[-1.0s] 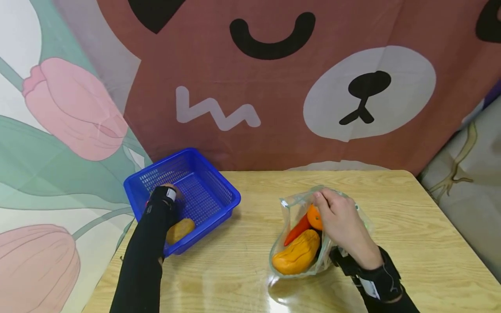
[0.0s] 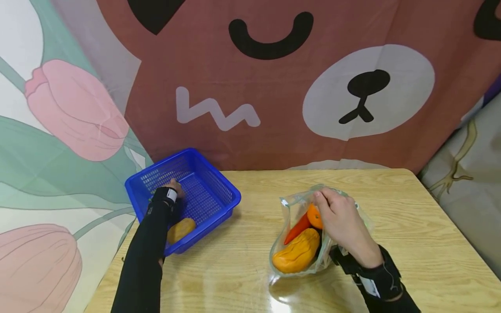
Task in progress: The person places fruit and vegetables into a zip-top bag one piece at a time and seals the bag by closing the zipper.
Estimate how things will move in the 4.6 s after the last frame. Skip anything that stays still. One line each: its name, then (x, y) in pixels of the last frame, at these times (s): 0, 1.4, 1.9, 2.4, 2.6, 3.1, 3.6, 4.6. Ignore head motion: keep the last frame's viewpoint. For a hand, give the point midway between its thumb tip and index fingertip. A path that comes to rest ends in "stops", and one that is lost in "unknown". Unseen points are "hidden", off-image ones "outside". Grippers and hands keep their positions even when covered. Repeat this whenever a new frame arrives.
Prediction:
purple eggplant: hidden (252, 168) (278, 187) (303, 215) (309, 227) (313, 234) hidden hidden
left hand: (182, 189) (261, 157) (292, 181) (318, 214) (322, 224) (324, 241) (330, 247) (281, 223)

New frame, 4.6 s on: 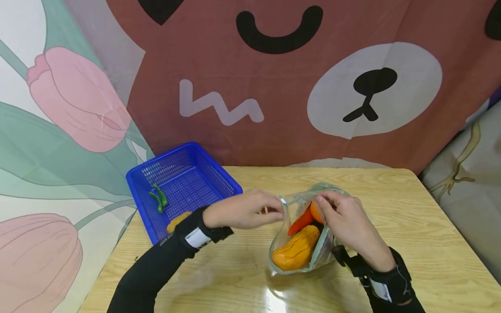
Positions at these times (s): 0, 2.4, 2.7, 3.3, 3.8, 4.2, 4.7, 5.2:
green chili peppers: (159, 197) hidden hidden (225, 162) (278, 211) (313, 243) hidden hidden

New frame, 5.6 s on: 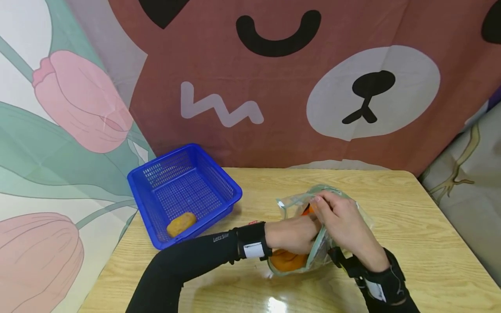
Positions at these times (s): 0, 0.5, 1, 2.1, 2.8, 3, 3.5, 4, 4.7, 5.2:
yellow-brown potato: (182, 224) (182, 224) (182, 224) (183, 225) (198, 210) (202, 204) (213, 190) (227, 187) (278, 217) (308, 225)
left hand: (327, 239) (294, 219) (235, 187) (197, 220) (201, 216) (206, 210) (219, 196) (235, 192) (288, 221) (319, 232)

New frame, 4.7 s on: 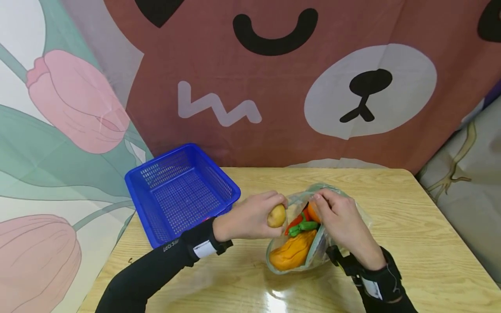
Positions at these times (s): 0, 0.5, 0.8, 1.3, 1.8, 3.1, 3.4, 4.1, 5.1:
clear zip-top bag: (312, 231) (317, 232) (318, 235) (317, 234) (317, 233) (309, 232) (310, 226) (310, 221) (296, 219)
green chili peppers: (303, 228) (303, 228) (303, 228) (303, 228) (303, 228) (303, 228) (303, 228) (284, 203) (253, 230)
yellow-brown potato: (276, 217) (306, 225) (312, 223) (314, 223) (315, 220) (316, 216) (316, 216) (307, 208) (282, 205)
left hand: (287, 220) (317, 231) (320, 224) (320, 218) (325, 212) (288, 219) (285, 210) (272, 197) (248, 181)
right hand: (314, 198) (315, 198) (316, 197) (315, 198) (315, 196) (318, 199) (320, 221) (331, 268) (365, 188)

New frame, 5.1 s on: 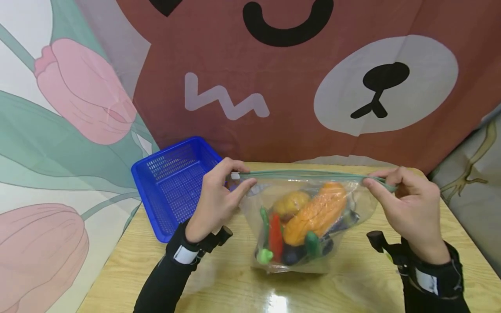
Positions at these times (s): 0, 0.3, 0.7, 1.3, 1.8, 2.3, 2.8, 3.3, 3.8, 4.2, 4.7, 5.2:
green chili peppers: (265, 237) (270, 235) (269, 236) (270, 242) (269, 240) (271, 239) (270, 241) (272, 245) (271, 248) (269, 248) stops
left hand: (256, 179) (251, 168) (253, 167) (260, 171) (257, 168) (252, 168) (248, 168) (245, 169) (241, 169) (238, 170) (236, 170) (231, 169)
right hand: (378, 189) (377, 171) (366, 165) (264, 171) (261, 172) (271, 172) (284, 172) (301, 172) (317, 170) (334, 171) (355, 173) (374, 173)

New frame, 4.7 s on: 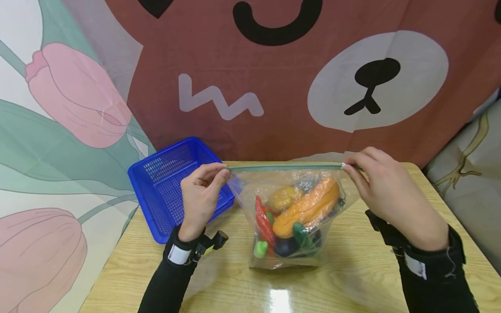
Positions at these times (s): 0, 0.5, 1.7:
green chili peppers: (261, 246) (259, 246) (259, 235)
left hand: (229, 169) (225, 169) (263, 218)
right hand: (347, 169) (365, 169) (321, 204)

